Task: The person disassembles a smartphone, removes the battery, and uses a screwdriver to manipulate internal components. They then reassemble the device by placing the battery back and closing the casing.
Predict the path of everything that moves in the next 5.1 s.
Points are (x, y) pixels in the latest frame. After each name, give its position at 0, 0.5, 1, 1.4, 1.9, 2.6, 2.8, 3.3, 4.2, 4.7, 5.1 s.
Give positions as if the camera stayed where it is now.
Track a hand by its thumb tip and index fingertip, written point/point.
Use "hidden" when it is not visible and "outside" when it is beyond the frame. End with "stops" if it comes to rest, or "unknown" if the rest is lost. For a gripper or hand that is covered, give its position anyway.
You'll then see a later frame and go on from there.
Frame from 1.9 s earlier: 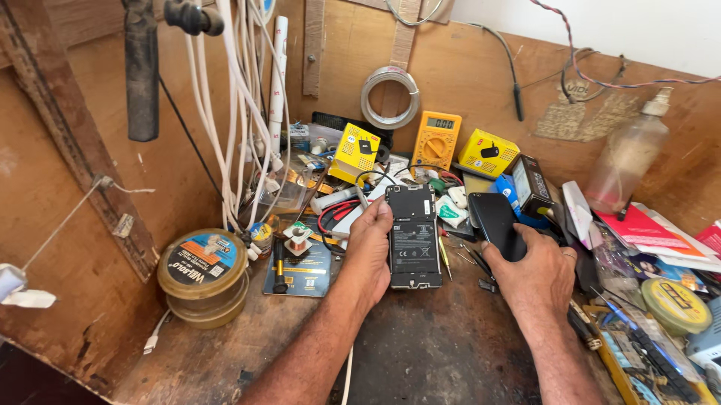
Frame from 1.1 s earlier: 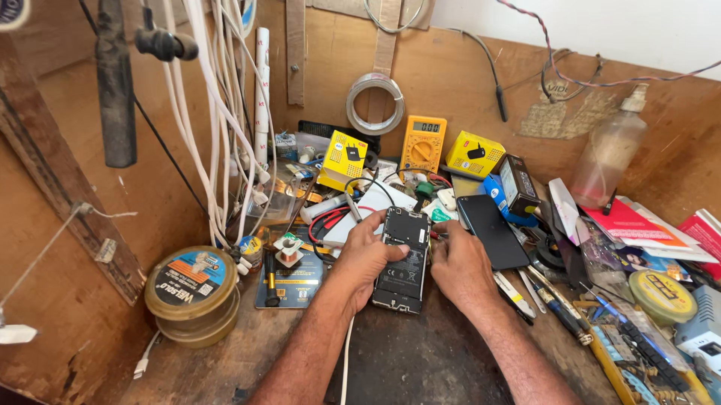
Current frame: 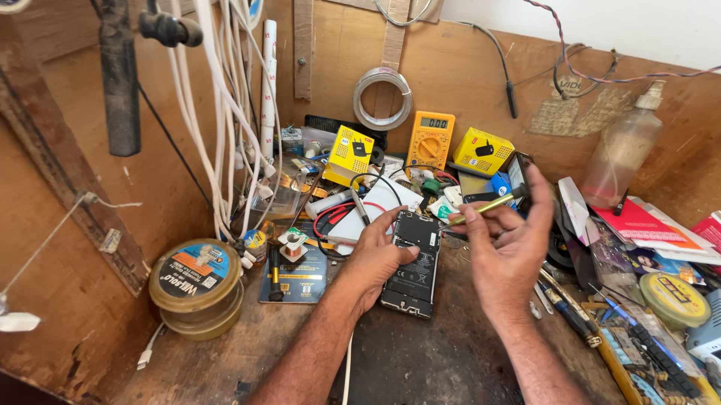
yellow-green precision screwdriver: (484, 207) (453, 217) (447, 219) (449, 221) (449, 215) (451, 215) (450, 213) (448, 217) (446, 213) (450, 216) (450, 219)
left hand: (416, 254)/(409, 208) (414, 256)/(409, 216) (415, 259)/(412, 221) (416, 261)/(416, 226) (415, 260)/(414, 225) (416, 254)/(416, 218) (416, 253)/(414, 219) stops
right hand: (471, 211)/(529, 170) (442, 224)/(481, 180) (424, 228)/(459, 187) (433, 233)/(461, 191) (431, 222)/(463, 180) (450, 209)/(472, 176) (435, 212)/(465, 175) (449, 212)/(469, 176) (435, 216)/(455, 179) (440, 209)/(465, 177) (449, 209)/(468, 177)

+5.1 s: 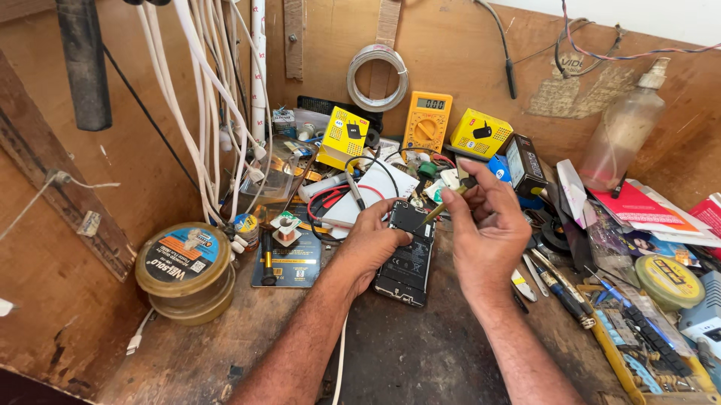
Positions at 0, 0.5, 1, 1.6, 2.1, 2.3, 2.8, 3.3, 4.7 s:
right hand: (446, 191)/(466, 157) (444, 205)/(459, 174) (443, 216)/(452, 191) (439, 210)/(466, 197) (450, 208)/(447, 189) (435, 206)/(460, 193) (443, 209)/(443, 187) (443, 211)/(444, 197) (434, 210)/(445, 196)

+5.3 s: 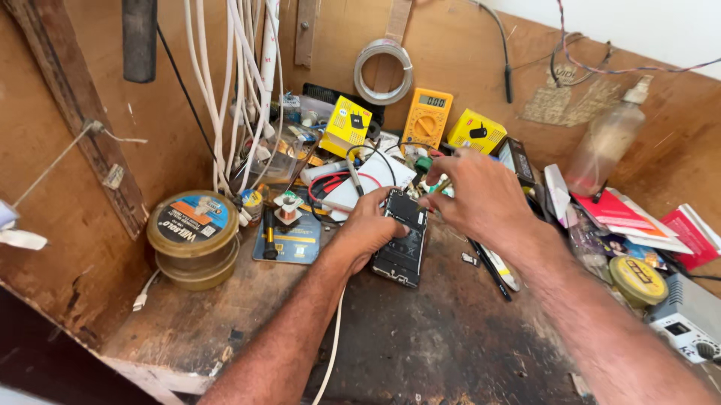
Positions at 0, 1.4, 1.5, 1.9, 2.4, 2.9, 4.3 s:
black smartphone body: (400, 239) (398, 237) (400, 230) (400, 232) (406, 204) (392, 214) (397, 210)
black phone back cover: hidden (489, 200) (489, 200) (489, 200) (492, 204) (424, 203) (401, 206)
yellow-green precision screwdriver: (437, 188) (476, 215) (482, 233) (460, 248) stops
left hand: (404, 231)/(407, 194) (403, 227)/(399, 193) (401, 221)/(387, 187) (403, 222)/(394, 191) (399, 185)/(420, 179) (344, 167)/(401, 169) (353, 165)/(390, 170)
right hand: (422, 205)/(434, 185) (478, 211)/(486, 209) (479, 226)/(482, 224) (458, 243)/(468, 237) (475, 228)/(512, 206) (411, 233)/(434, 195) (396, 245)/(407, 202)

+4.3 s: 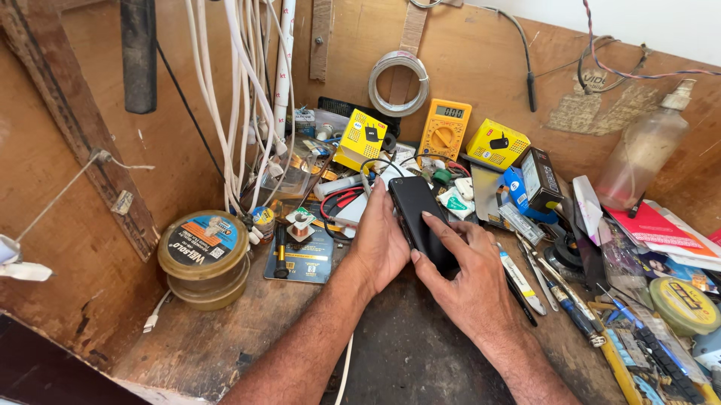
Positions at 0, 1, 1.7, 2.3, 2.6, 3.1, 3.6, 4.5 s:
black smartphone body: (419, 224) (415, 223) (406, 213) (420, 212) (422, 215) (454, 226) (457, 232) (448, 235)
black phone back cover: (424, 220) (415, 220) (406, 211) (422, 211) (424, 213) (458, 220) (463, 224) (455, 227)
left hand: (375, 179)/(412, 183) (408, 208)/(410, 193) (395, 202)/(392, 179) (412, 204)/(408, 178) (418, 203)/(416, 185) (427, 209)/(429, 194) (429, 208)/(436, 197) (422, 201)/(432, 201)
right hand: (418, 259)/(430, 216) (441, 265)/(416, 231) (468, 238)/(468, 201) (456, 235)/(447, 245) (459, 233)/(451, 237) (484, 235)/(490, 226) (469, 233)/(475, 227) (460, 231)/(463, 224)

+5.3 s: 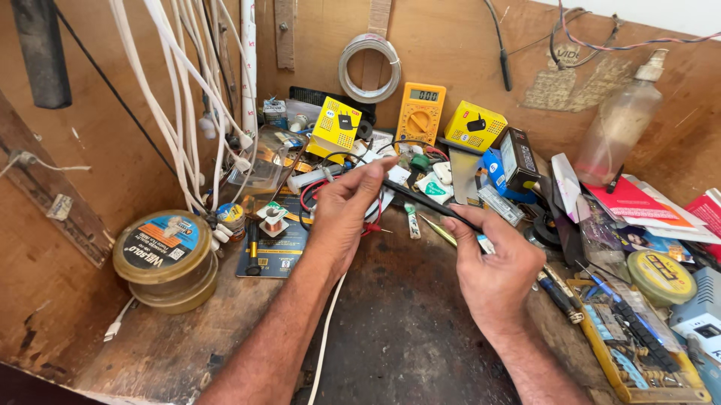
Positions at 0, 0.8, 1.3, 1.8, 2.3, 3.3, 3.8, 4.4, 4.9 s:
black smartphone body: (429, 204) (424, 218) (416, 220) (429, 232) (383, 156) (428, 235) (427, 231) (407, 217) (403, 218)
black phone back cover: (429, 202) (427, 209) (420, 212) (432, 220) (431, 221) (429, 224) (430, 221) (412, 210) (406, 213)
left hand: (375, 170)/(393, 164) (395, 187)/(402, 176) (386, 184)/(391, 181) (420, 222)/(419, 205) (352, 154)/(351, 143) (423, 220)/(428, 208) (412, 221)/(417, 207) (380, 170)/(384, 170) (383, 174)/(383, 173)
right hand: (450, 219)/(458, 206) (437, 223)/(444, 209) (432, 226)/(445, 203) (446, 229)/(455, 225) (429, 231)/(422, 236) (439, 225)/(445, 217) (443, 231)/(451, 221) (427, 228)/(437, 220) (412, 222)/(425, 222)

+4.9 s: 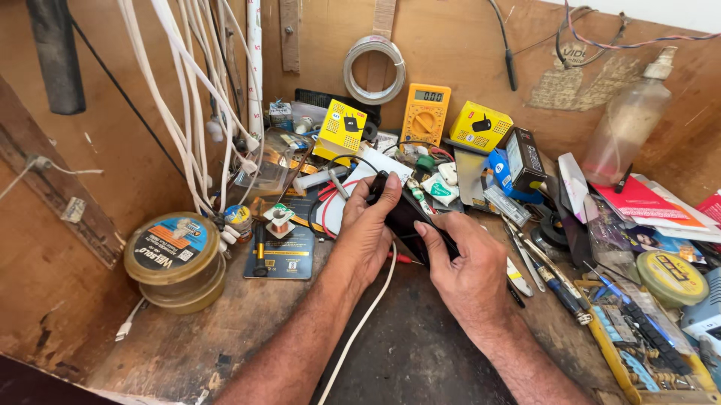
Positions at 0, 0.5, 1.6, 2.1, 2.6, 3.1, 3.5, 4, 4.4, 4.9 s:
black smartphone body: (410, 222) (405, 219) (396, 209) (430, 226) (428, 226) (434, 227) (454, 213) (456, 226) (448, 230) (436, 230)
black phone back cover: (413, 216) (408, 213) (400, 203) hidden hidden hidden (454, 208) (456, 218) (448, 221) (436, 219)
left hand: (390, 178)/(389, 177) (392, 177)/(392, 178) (365, 169)/(364, 164) (411, 191)/(411, 175) (411, 195)/(411, 179) (421, 192)/(420, 174) (431, 218)/(445, 198) (437, 223)/(439, 207) (429, 223)/(431, 209) (425, 217)/(429, 207)
right hand: (420, 226)/(432, 225) (417, 218)/(426, 213) (435, 230)/(443, 226) (436, 220)/(442, 195) (436, 217)/(443, 196) (442, 213)/(447, 194) (464, 212)/(489, 183) (475, 227)/(482, 214) (463, 232)/(466, 216) (445, 225)/(451, 217)

